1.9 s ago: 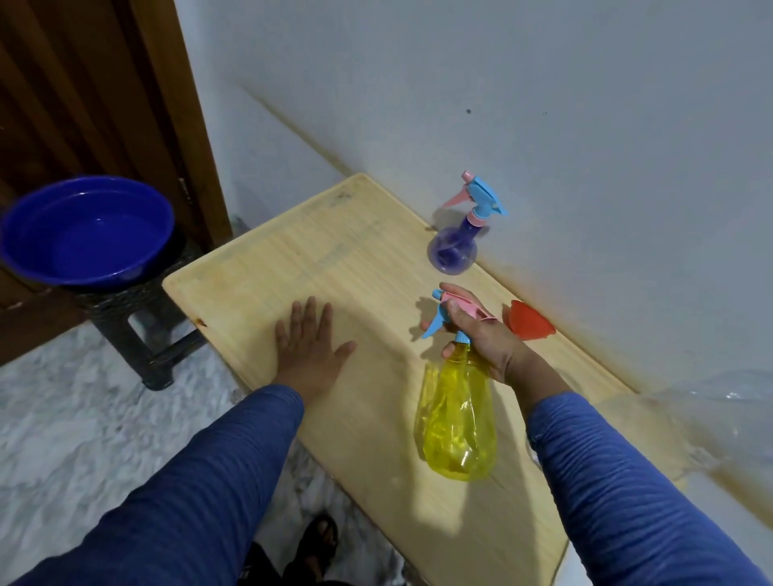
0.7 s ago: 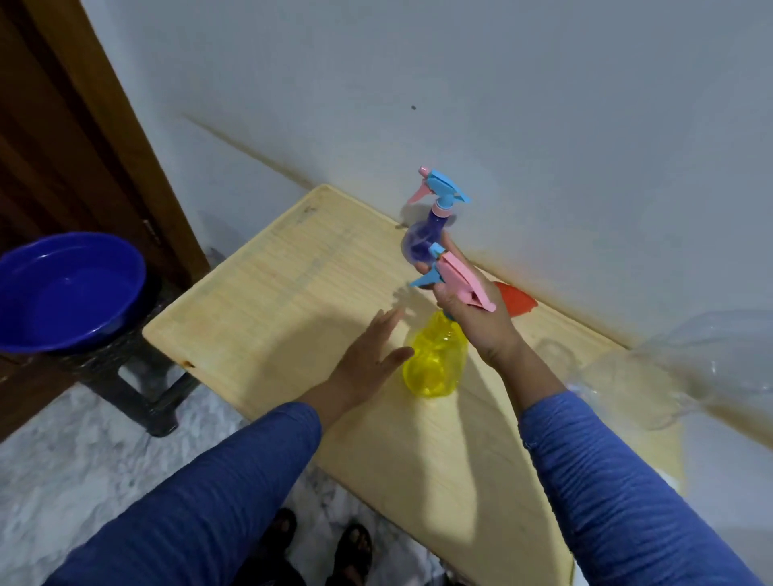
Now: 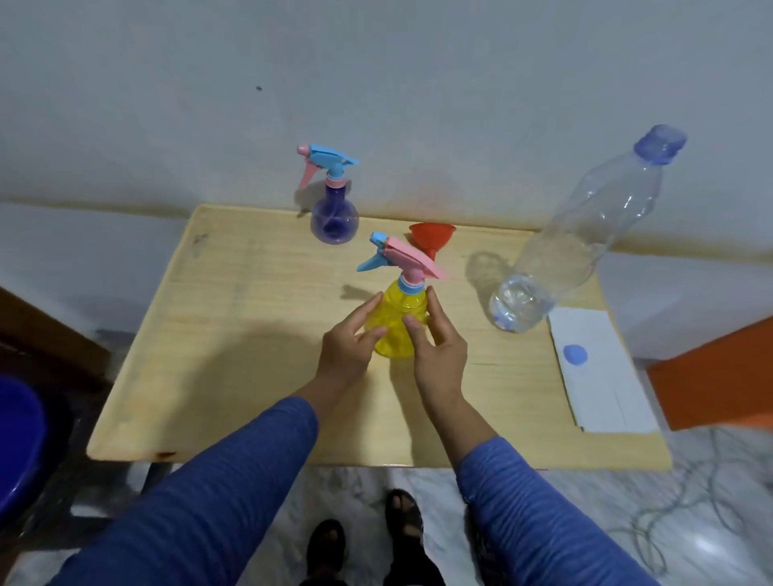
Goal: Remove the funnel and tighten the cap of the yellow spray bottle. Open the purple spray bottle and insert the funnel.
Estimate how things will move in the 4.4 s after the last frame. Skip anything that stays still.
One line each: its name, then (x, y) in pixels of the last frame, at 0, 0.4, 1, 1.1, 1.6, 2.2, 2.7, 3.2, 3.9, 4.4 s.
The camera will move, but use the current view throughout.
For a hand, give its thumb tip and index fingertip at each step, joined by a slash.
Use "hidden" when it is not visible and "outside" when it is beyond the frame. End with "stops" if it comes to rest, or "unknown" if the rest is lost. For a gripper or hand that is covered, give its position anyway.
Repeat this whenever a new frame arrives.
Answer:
yellow spray bottle: (400, 311) (395, 242) (391, 200) stops
purple spray bottle: (335, 217) (335, 217) (335, 217) (335, 217) (335, 217) (335, 217) (323, 223) (350, 275) (418, 344) (416, 345)
blue spray head with pink trigger: (327, 161) (327, 161) (327, 161) (327, 161) (327, 161) (327, 161) (322, 172) (347, 224) (427, 302) (433, 302)
left hand: (382, 327)/(378, 293) (385, 261)/(375, 231) (382, 215)/(370, 194) (382, 217)/(368, 196) (382, 218)/(365, 201) (324, 224)/(313, 199) (316, 232)/(306, 202) (341, 293)/(328, 256) (407, 362)/(393, 324) (428, 363)/(409, 321)
right hand: (405, 318)/(426, 287) (404, 244)/(421, 216) (399, 199)/(409, 176) (399, 198)/(407, 177) (402, 203)/(418, 181) (344, 221)/(361, 205) (327, 229)/(339, 206) (354, 284)/(364, 256) (433, 354)/(445, 326) (423, 324)/(447, 263)

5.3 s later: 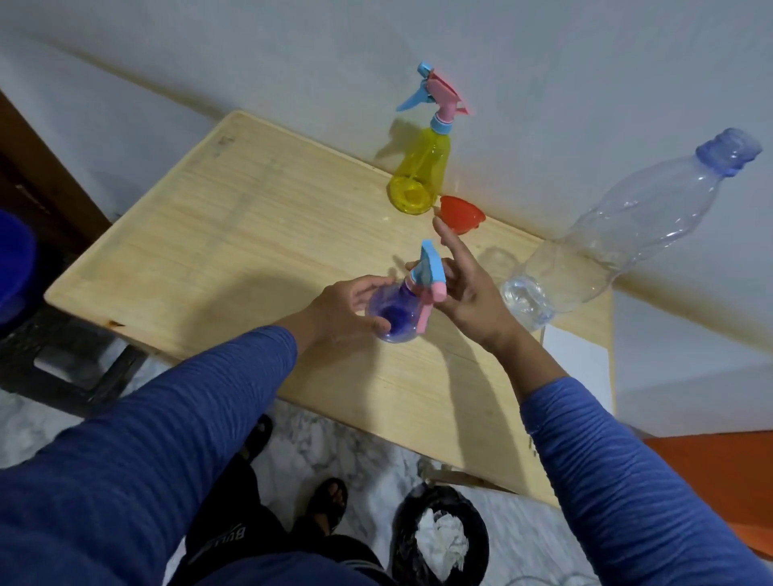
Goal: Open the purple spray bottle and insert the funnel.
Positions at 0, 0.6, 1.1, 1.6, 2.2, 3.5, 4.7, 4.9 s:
blue spray head with pink trigger: (430, 271) (427, 275) (433, 274) (436, 275) (448, 230) (391, 246) stops
red funnel: (460, 215) (460, 215) (460, 215) (460, 215) (460, 215) (457, 212) (455, 231) (439, 239)
right hand: (414, 291)/(433, 224) (414, 278)/(424, 220) (420, 294)/(422, 230) (432, 280)/(439, 227) (432, 263)/(445, 200) (441, 216)/(464, 196) (470, 244)/(483, 225) (451, 262)/(462, 244)

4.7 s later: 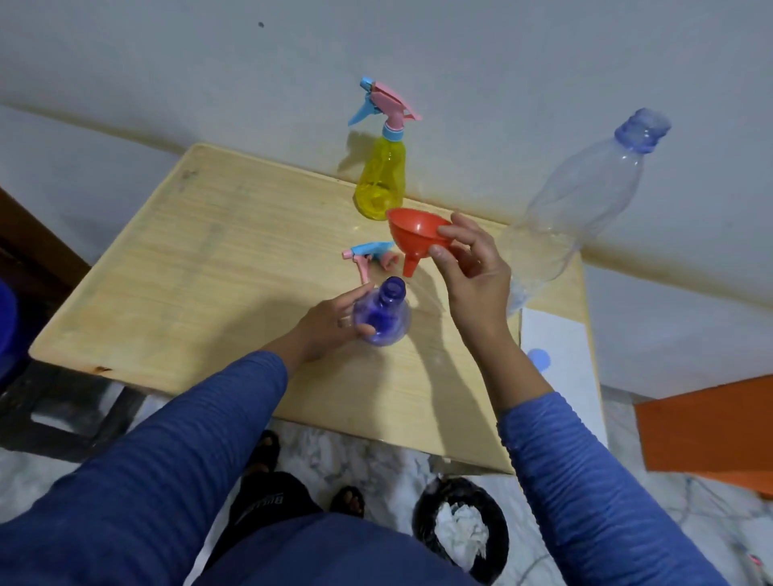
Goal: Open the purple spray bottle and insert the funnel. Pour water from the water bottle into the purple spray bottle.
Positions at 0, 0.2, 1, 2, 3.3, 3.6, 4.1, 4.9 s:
red funnel: (418, 234) (403, 244) (405, 272) stops
clear plastic water bottle: (570, 211) (570, 211) (570, 211) (520, 240) (547, 386) (559, 386) (558, 377) (564, 365)
right hand: (433, 245)/(441, 226) (418, 265)/(424, 247) (499, 286)/(574, 246) (488, 238)/(574, 150) (502, 381)/(490, 267) (509, 380)/(492, 265) (510, 375)/(487, 262) (522, 370)/(494, 260)

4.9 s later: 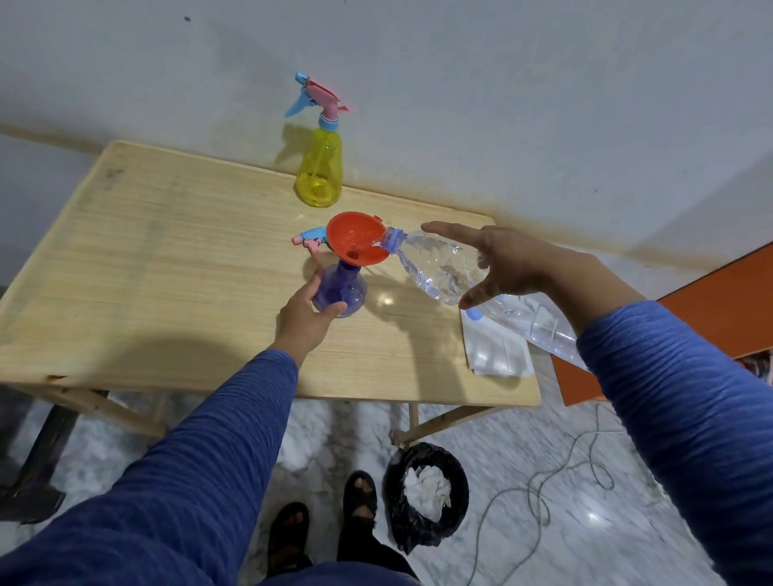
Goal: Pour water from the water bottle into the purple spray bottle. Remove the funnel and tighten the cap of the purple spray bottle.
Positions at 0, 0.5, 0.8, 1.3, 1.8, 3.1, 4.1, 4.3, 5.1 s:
blue spray head with pink trigger: (312, 238) (312, 238) (312, 238) (312, 238) (312, 238) (312, 238) (323, 226) (324, 217) (373, 144)
red funnel: (358, 239) (358, 239) (358, 239) (358, 239) (358, 239) (362, 180) (348, 201) stops
clear plastic water bottle: (489, 290) (471, 286) (464, 220) (465, 201) (471, 197) stops
right hand: (460, 304)/(428, 220) (437, 285)/(447, 192) (438, 225)/(506, 150) (434, 211)/(523, 172) (391, 260)/(432, 225) (375, 186)/(376, 183) (317, 236)/(338, 229) (322, 231)/(340, 214) (362, 181)/(400, 132)

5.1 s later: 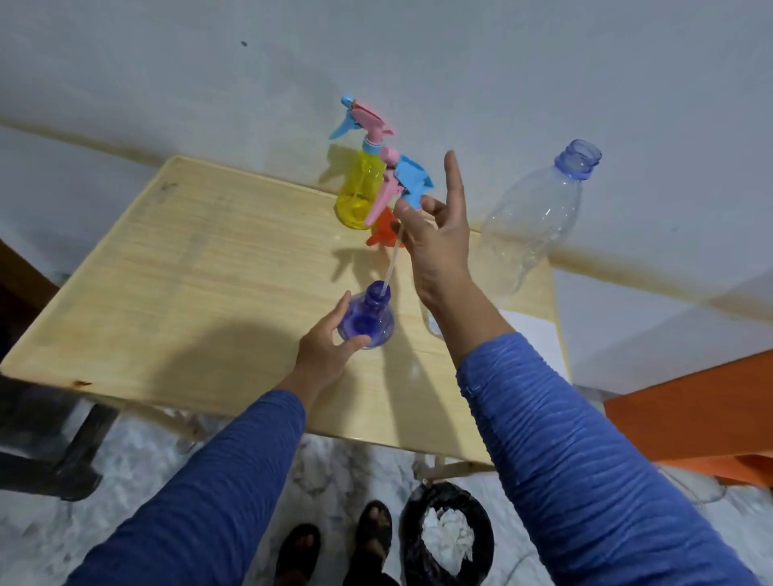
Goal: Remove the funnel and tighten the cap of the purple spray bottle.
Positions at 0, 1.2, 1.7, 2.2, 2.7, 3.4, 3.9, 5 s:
purple spray bottle: (367, 318) (366, 320) (367, 320) (366, 319) (366, 321) (366, 321) (364, 320) (356, 337)
blue spray head with pink trigger: (408, 179) (379, 260) (392, 269) (391, 268) (387, 269) (389, 271) (386, 272) (340, 250)
left hand: (371, 340)/(349, 293) (367, 336)/(348, 293) (366, 337)/(348, 291) (367, 335)/(347, 292) (367, 334)/(350, 294) (368, 336)/(349, 291) (366, 336)/(348, 291) (245, 323)/(191, 313)
right hand: (398, 213)/(445, 162) (378, 292)/(385, 239) (371, 301)/(388, 242) (378, 298)/(385, 248) (361, 293)/(384, 240) (371, 295)/(394, 232) (375, 295)/(392, 237) (332, 247)/(321, 235)

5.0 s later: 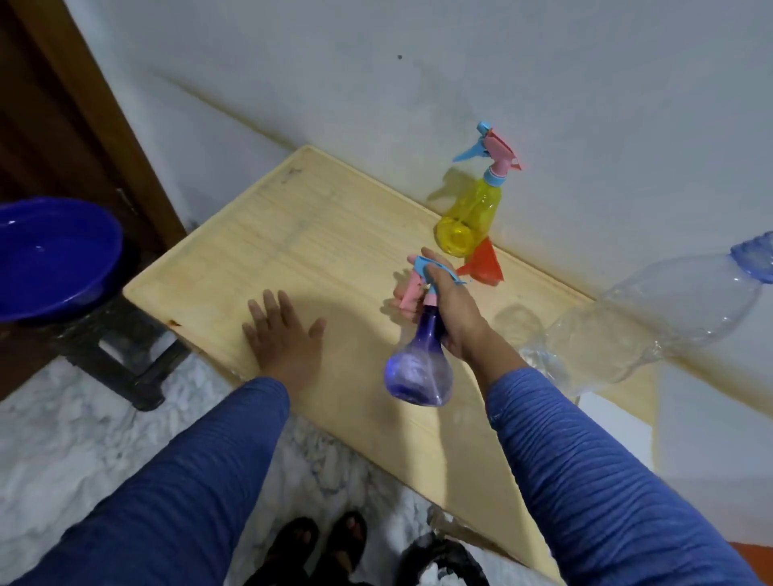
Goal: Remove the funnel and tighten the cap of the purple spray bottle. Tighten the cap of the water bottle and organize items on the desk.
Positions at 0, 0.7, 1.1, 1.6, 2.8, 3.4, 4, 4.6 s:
purple spray bottle: (419, 366) (418, 377) (403, 332) (398, 337) (406, 197) stops
blue spray head with pink trigger: (430, 274) (419, 288) (430, 265) (415, 288) (420, 139) stops
left hand: (319, 315)/(277, 291) (319, 317)/(278, 291) (337, 312)/(317, 286) (387, 337)/(397, 307) (391, 209)/(394, 180) (392, 204)/(388, 175) (389, 190)/(386, 149) (507, 318)/(520, 245)
right hand: (423, 269)/(416, 254) (415, 281)/(403, 269) (423, 264)/(425, 232) (395, 345)/(417, 318) (403, 204)/(421, 189) (403, 208)/(432, 192) (419, 211)/(464, 193) (545, 356)/(618, 350)

